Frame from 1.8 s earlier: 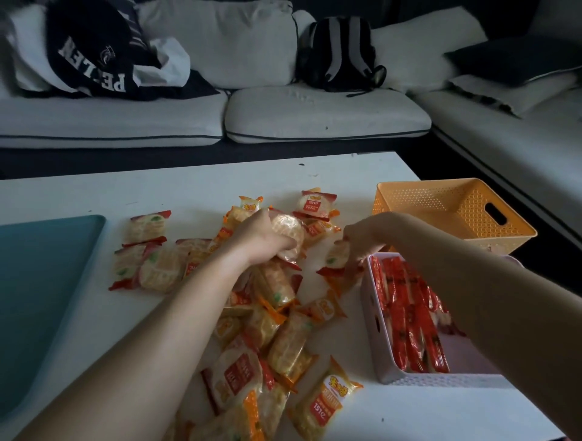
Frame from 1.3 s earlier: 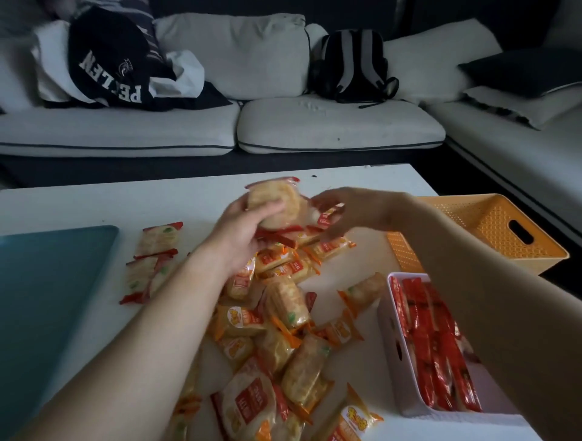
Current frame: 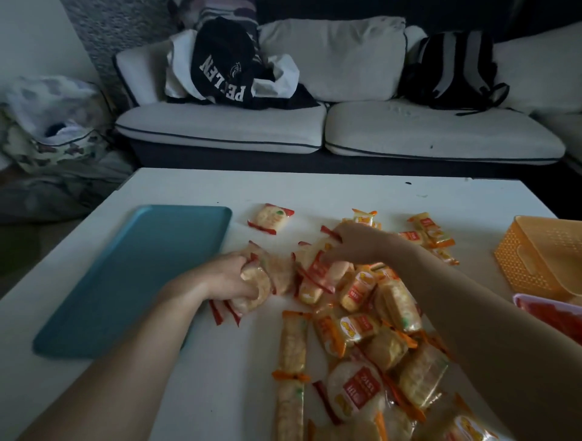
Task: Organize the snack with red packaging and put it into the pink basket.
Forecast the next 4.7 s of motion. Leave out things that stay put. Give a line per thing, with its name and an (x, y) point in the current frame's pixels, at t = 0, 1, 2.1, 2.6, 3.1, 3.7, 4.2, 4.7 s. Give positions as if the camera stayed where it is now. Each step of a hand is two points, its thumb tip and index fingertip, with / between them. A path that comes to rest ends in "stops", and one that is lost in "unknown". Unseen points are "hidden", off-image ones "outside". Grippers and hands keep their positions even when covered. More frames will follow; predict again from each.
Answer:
red-edged round rice cracker packet: (271, 217) (271, 217) (247, 222) (259, 208) outside (565, 340) hidden hidden
red-edged round rice cracker packet: (252, 284) (207, 255) (234, 248) (254, 278) hidden outside outside outside
red-edged round rice cracker packet: (323, 268) (292, 209) (273, 301) (363, 235) outside outside outside hidden
red-edged round rice cracker packet: (277, 270) (277, 270) (260, 277) hidden hidden hidden hidden hidden
red-edged round rice cracker packet: (227, 307) (198, 282) hidden hidden hidden hidden hidden hidden
left hand: (256, 295)/(251, 282) (228, 259)/(218, 226) (259, 222)/(241, 211) (276, 207)/(260, 204) outside outside/(531, 300) outside outside/(575, 328)
right hand: (321, 260)/(335, 257) (292, 210)/(298, 204) (264, 299)/(273, 267) (355, 255)/(376, 225) outside outside outside outside

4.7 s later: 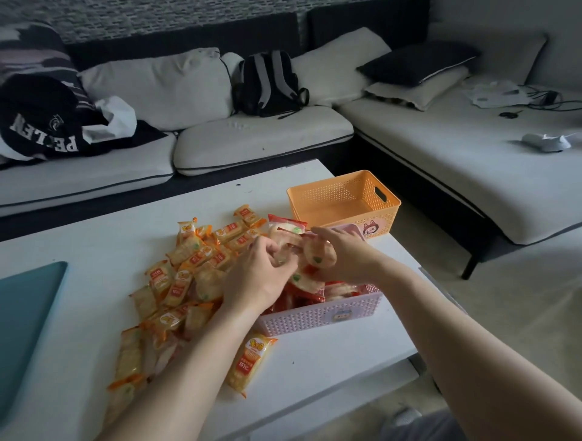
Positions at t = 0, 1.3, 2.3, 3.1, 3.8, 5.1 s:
left hand: (296, 253)/(279, 252) (300, 253)/(290, 245) (309, 283)/(299, 267) (302, 290)/(284, 272) (303, 249)/(293, 234) (307, 281)/(298, 288)
right hand: (310, 274)/(312, 226) (327, 230)/(322, 227) (322, 253)/(316, 255) (329, 230)/(330, 224) (324, 233)/(326, 228) (325, 273)/(333, 280)

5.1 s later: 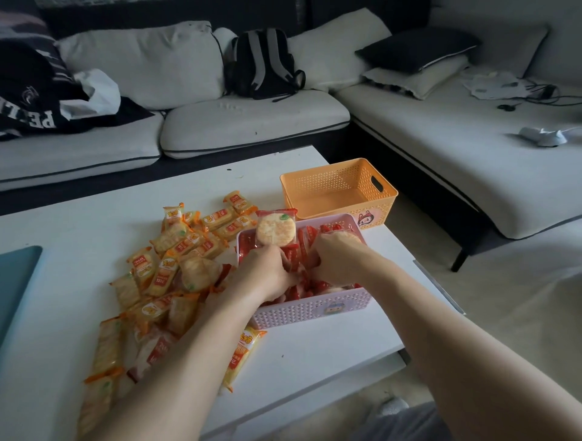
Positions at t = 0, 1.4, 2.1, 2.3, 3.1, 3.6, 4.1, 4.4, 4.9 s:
left hand: (299, 273)/(290, 280) (296, 256)/(302, 254) (296, 251)/(287, 254) (301, 248)/(291, 251) (298, 243)/(287, 239) (307, 255)/(297, 254) (319, 266)/(296, 272) (331, 260)/(299, 232) (289, 242)/(259, 229)
right hand: (319, 264)/(327, 272) (319, 235)/(332, 244) (339, 271)/(325, 256) (347, 282)/(315, 264) (332, 262)/(330, 259) (347, 230)/(346, 231) (346, 231)/(345, 232) (340, 219)/(341, 219) (335, 225)/(329, 211)

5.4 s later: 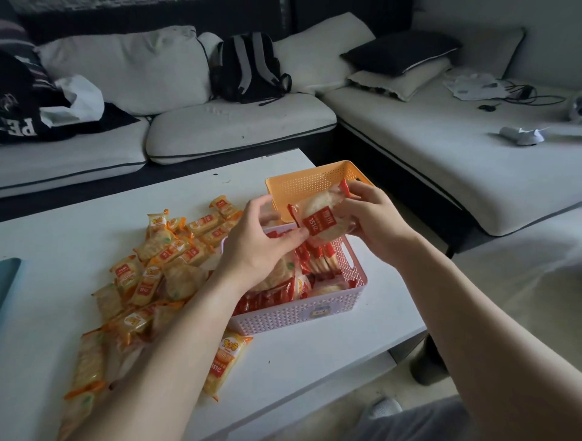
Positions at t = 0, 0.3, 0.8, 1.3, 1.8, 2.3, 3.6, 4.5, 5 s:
left hand: (307, 230)/(275, 197) (291, 215)/(282, 209) (302, 226)/(281, 209) (316, 248)/(305, 236) (322, 251)/(311, 240) (325, 261)/(306, 249) (312, 201)/(296, 195) (330, 231)/(325, 234) (333, 221)/(322, 223)
right hand: (334, 212)/(326, 200) (330, 242)/(332, 251) (324, 297)/(316, 287) (364, 226)/(357, 221) (359, 223)/(353, 219) (351, 221)/(350, 224) (344, 247)/(328, 245) (332, 226)/(336, 218) (343, 230)/(348, 232)

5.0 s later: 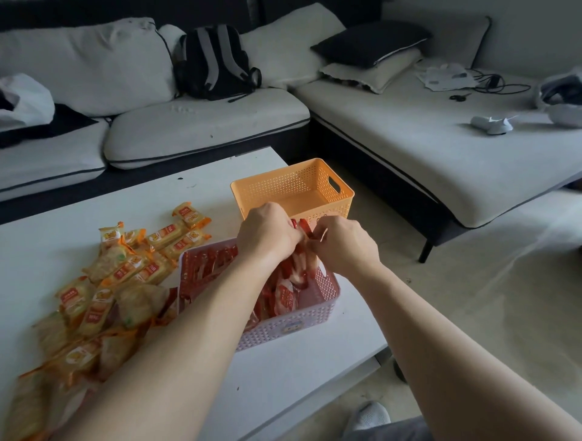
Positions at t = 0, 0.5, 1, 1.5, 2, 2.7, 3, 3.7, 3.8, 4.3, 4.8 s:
left hand: (302, 228)/(290, 230) (298, 235)/(296, 234) (262, 226)/(268, 225) (235, 301)/(218, 258) (261, 245)/(267, 221) (283, 275)/(270, 271) (238, 267)/(245, 252) (251, 258)/(254, 234) (267, 242)/(260, 226) (290, 280)/(275, 291) (224, 279)/(226, 297)
right hand: (313, 237)/(319, 238) (300, 230)/(321, 238) (300, 230)/(293, 229) (230, 297)/(244, 272) (271, 245)/(274, 245) (298, 269)/(311, 268) (284, 270)/(288, 280) (262, 251)/(268, 251) (289, 238)/(301, 241) (292, 262)/(303, 279) (247, 249)/(252, 258)

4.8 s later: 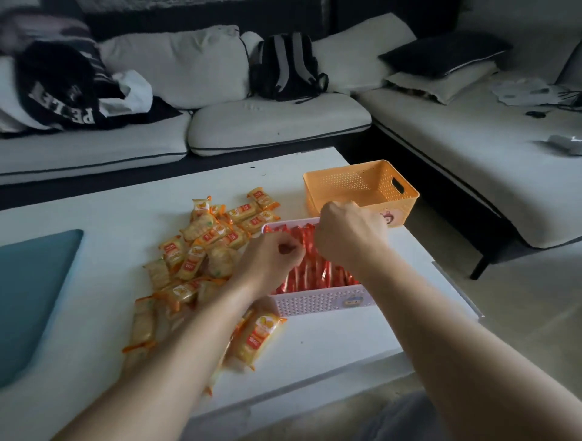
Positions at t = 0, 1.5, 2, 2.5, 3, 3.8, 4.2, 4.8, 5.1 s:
red-edged round rice cracker packet: hidden (100, 282) (90, 268) (109, 255) (107, 237) (327, 221) (334, 219) (380, 213) (378, 253)
left hand: (304, 246)/(305, 260) (111, 296)/(103, 282) (92, 255)/(77, 257) (109, 245)/(113, 252) (110, 225)/(115, 229) (302, 228)/(296, 222) (332, 226)/(321, 219) (347, 251)/(338, 220) (333, 229)/(332, 217)
right hand: (327, 223)/(331, 231) (198, 233)/(209, 227) (199, 246)/(199, 224) (165, 252)/(169, 246) (144, 232)/(157, 233) (362, 208)/(365, 224) (331, 234)/(335, 219) (386, 197)/(386, 199) (372, 237)/(384, 242)

